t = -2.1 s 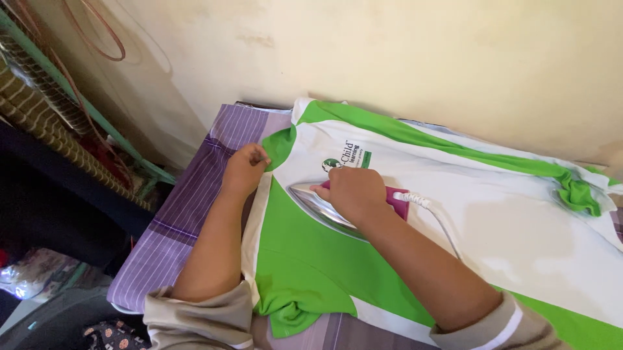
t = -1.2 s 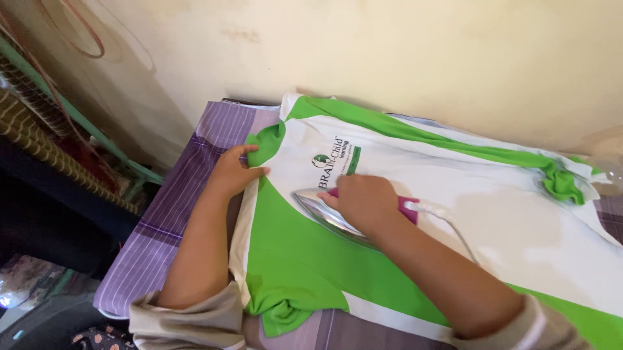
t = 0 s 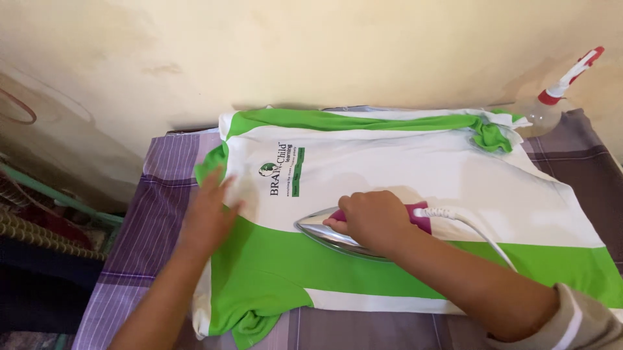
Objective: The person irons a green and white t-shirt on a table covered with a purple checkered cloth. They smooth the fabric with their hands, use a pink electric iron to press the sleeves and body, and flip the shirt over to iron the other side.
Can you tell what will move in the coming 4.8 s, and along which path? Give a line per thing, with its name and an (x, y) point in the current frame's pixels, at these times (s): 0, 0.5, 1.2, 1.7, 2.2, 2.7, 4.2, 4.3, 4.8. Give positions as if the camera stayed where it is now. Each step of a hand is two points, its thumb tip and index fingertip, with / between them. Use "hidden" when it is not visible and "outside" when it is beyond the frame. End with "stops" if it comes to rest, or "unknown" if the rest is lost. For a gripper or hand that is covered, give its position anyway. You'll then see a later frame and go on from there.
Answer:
pink and white electric iron: (360, 229) (385, 202) (407, 197) (423, 214) (465, 198) (511, 223) (540, 283) (556, 287) (543, 300)
left hand: (240, 203)/(232, 177) (299, 234)/(280, 195) (332, 226)/(313, 185) (338, 234)/(326, 191) (339, 235)/(327, 193) (338, 238)/(328, 196) (394, 281)/(398, 230) (407, 294)/(412, 241) (413, 297)/(413, 243)
right hand: (328, 223)/(353, 219) (353, 180)/(378, 184) (373, 175)/(400, 185) (391, 194)/(418, 197) (435, 169)/(466, 184) (474, 194)/(506, 205) (505, 259)/(543, 275) (520, 265)/(554, 274) (511, 279)/(547, 290)

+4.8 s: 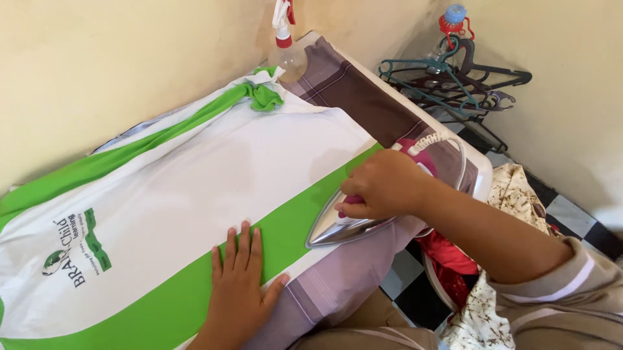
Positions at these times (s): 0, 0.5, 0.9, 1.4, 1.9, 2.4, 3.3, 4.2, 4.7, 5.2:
pink and white electric iron: (365, 207) (372, 174) (342, 147) (348, 138) (356, 131) (370, 138) (389, 133) (354, 45) (342, 70) (342, 70)
green and white t-shirt: (190, 219) (190, 219) (190, 219) (190, 219) (190, 219) (190, 219) (190, 219) (190, 219) (190, 219) (189, 238)
left hand: (286, 274)/(257, 230) (288, 274)/(256, 229) (288, 273)/(256, 229) (288, 272)/(254, 228) (289, 271)/(256, 228) (288, 269)/(255, 226) (341, 267)/(320, 222) (348, 270)/(324, 219) (317, 276)/(299, 228) outside/(115, 346)
right hand: (338, 206)/(365, 196) (345, 164)/(376, 163) (311, 125)/(338, 131) (321, 106)/(348, 116) (330, 94)/(353, 103) (346, 100)/(372, 115) (370, 98)/(399, 115) (381, 37)/(375, 53) (363, 60)/(390, 53) (396, 204)/(366, 183)

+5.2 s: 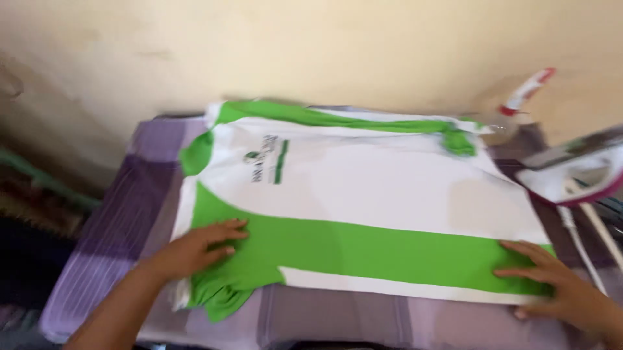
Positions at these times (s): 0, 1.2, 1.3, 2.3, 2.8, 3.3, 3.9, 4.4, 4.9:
green and white t-shirt: (355, 204) (355, 179) (355, 175) (348, 165) (341, 163) (347, 170) (350, 216) (346, 226) (343, 230)
left hand: (231, 253)/(247, 235) (190, 178)/(196, 171) (194, 171)/(200, 163) (186, 173)/(178, 176) (189, 191)/(179, 201) (173, 206)/(165, 209) (154, 272)/(143, 274) (149, 257)/(131, 237) (226, 149)/(221, 146)
right hand: (516, 317)/(497, 274) (530, 194)/(517, 198) (518, 184)/(499, 183) (490, 205)/(482, 193) (491, 215)/(474, 188) (523, 228)/(501, 209) (544, 293)/(525, 270) (514, 249)/(520, 237) (459, 154)/(462, 152)

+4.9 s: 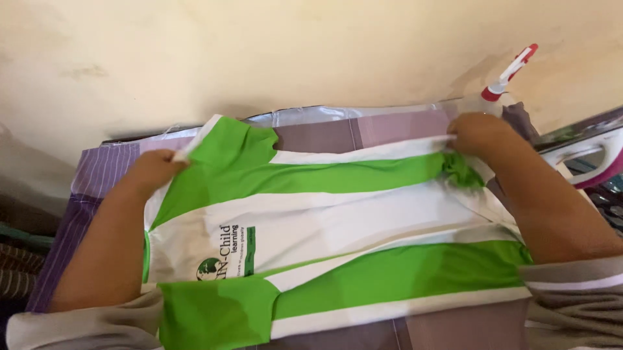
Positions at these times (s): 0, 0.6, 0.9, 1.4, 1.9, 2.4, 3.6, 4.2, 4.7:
green and white t-shirt: (331, 233) (328, 233) (328, 232) (328, 232) (330, 232) (334, 227) (339, 213) (344, 213) (336, 215)
left hand: (190, 165)/(184, 161) (159, 140)/(163, 146) (188, 150)/(179, 155) (137, 121)/(144, 123) (159, 151)/(160, 149) (169, 160)/(162, 164) (156, 226)/(171, 220) (146, 219)/(134, 212) (185, 288)/(191, 272)
right hand: (446, 143)/(449, 139) (464, 112)/(447, 109) (464, 106)/(462, 110) (462, 106)/(455, 101) (462, 120)/(451, 107) (455, 120)/(449, 104) (403, 188)/(409, 166) (404, 188)/(409, 164) (379, 258)/(365, 244)

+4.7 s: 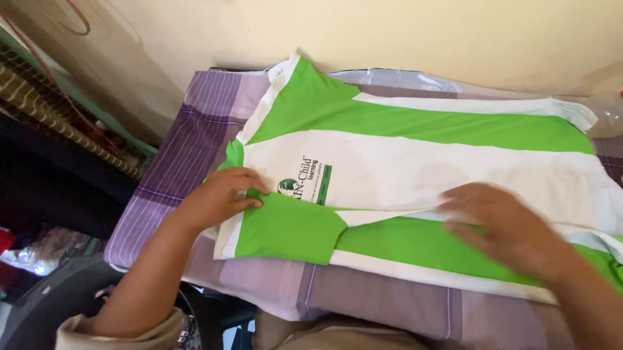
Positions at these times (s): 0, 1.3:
left hand: (259, 207)/(267, 195) (266, 257)/(279, 206)
right hand: (448, 229)/(436, 214) (327, 203)/(304, 188)

